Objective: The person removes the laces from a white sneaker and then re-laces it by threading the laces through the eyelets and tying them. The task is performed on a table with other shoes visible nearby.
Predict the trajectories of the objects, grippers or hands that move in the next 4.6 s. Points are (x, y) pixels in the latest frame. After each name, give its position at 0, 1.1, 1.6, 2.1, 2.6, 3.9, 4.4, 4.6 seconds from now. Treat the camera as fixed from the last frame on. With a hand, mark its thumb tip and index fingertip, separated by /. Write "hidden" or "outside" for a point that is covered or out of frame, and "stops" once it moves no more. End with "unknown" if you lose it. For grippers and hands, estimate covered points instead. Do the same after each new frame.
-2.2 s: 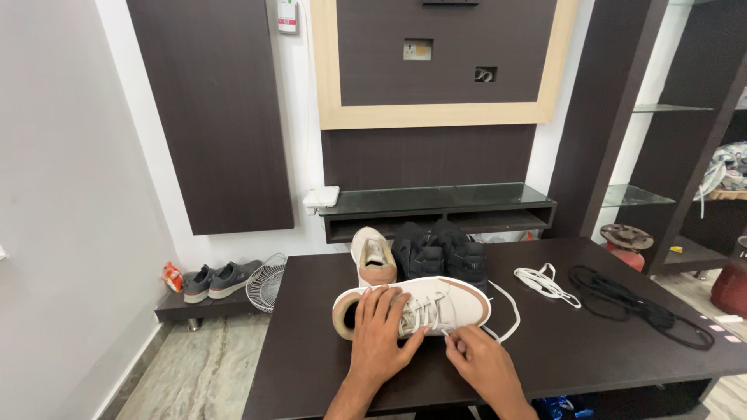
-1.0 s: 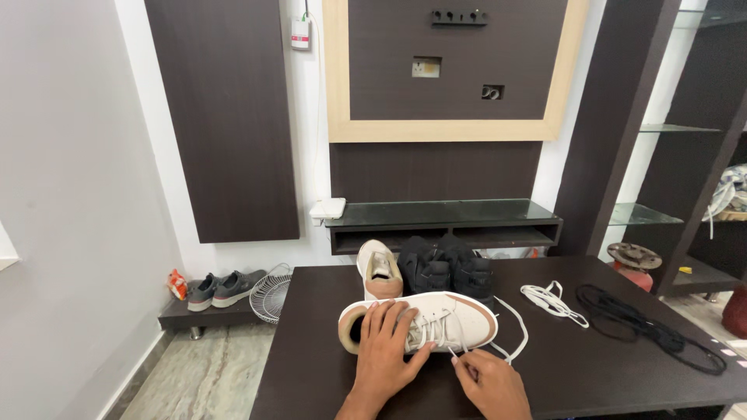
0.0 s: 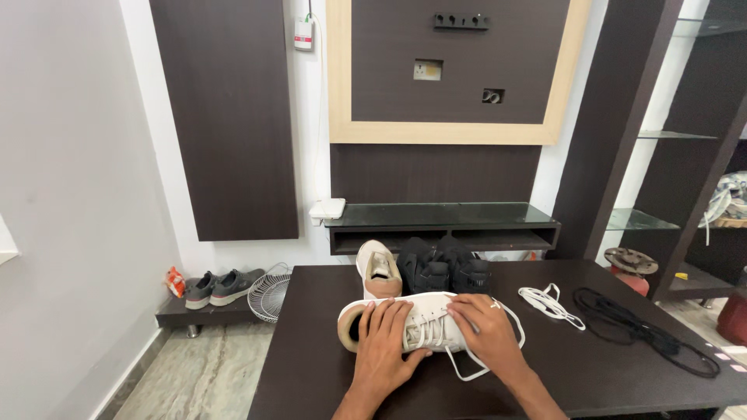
left hand: (429, 355)/(408, 305) (403, 325)/(399, 305) (432, 348)/(410, 309) (428, 343)/(410, 310) (428, 342)/(402, 304) (399, 356)/(386, 304) (400, 351)/(379, 305) (399, 352)/(383, 313)
right hand: (451, 315)/(452, 305) (469, 327)/(470, 313) (449, 358)/(457, 350) (453, 363)/(462, 365) (485, 343)/(481, 362) (481, 351)/(480, 334) (480, 352)/(476, 337) (468, 358)/(471, 330)

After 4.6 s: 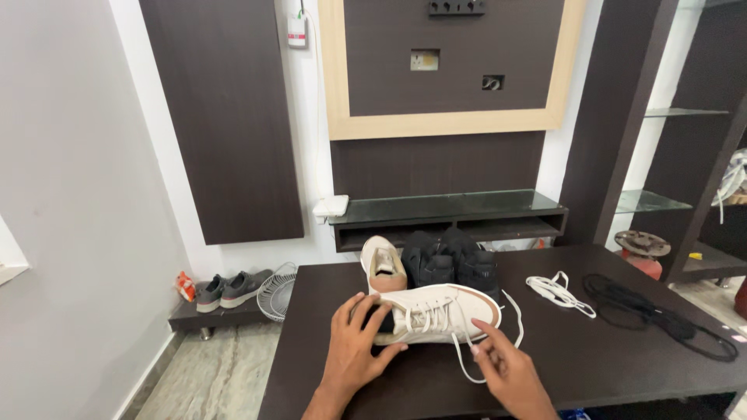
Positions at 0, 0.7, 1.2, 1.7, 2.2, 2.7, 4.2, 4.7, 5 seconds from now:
white sneaker with tan trim: (424, 314) (424, 315) (425, 317) (425, 316) (418, 323) (421, 336) (418, 349) stops
left hand: (404, 346)/(386, 308) (402, 349)/(392, 330) (403, 348)/(393, 328) (396, 350)/(390, 327) (394, 356)/(386, 330) (412, 369)/(397, 343) (429, 291)/(431, 297) (423, 289)/(427, 294) (429, 287)/(434, 291)
right hand: (475, 350)/(476, 321) (449, 358)/(441, 349) (491, 332)/(484, 325) (454, 353)/(467, 335) (459, 344)/(475, 328) (465, 349)/(471, 326) (514, 328)/(502, 333) (522, 322)/(509, 326) (549, 313)/(539, 320)

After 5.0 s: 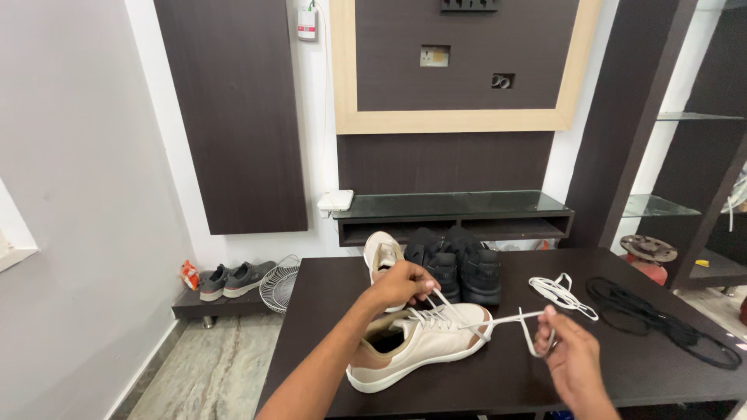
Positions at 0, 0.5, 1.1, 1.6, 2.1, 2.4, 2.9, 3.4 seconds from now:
left hand: (432, 283)/(437, 287) (428, 256)/(432, 254) (432, 268)/(446, 253) (425, 280)/(439, 269) (432, 272)/(447, 264) (427, 271)/(436, 250) (414, 261)/(420, 246) (420, 314)/(392, 313)
right hand: (552, 312)/(541, 319) (582, 282)/(570, 280) (573, 262)/(566, 249) (557, 233)/(557, 223) (529, 243)/(529, 229) (538, 261)/(530, 261) (519, 316)/(529, 302) (470, 359)/(469, 307)

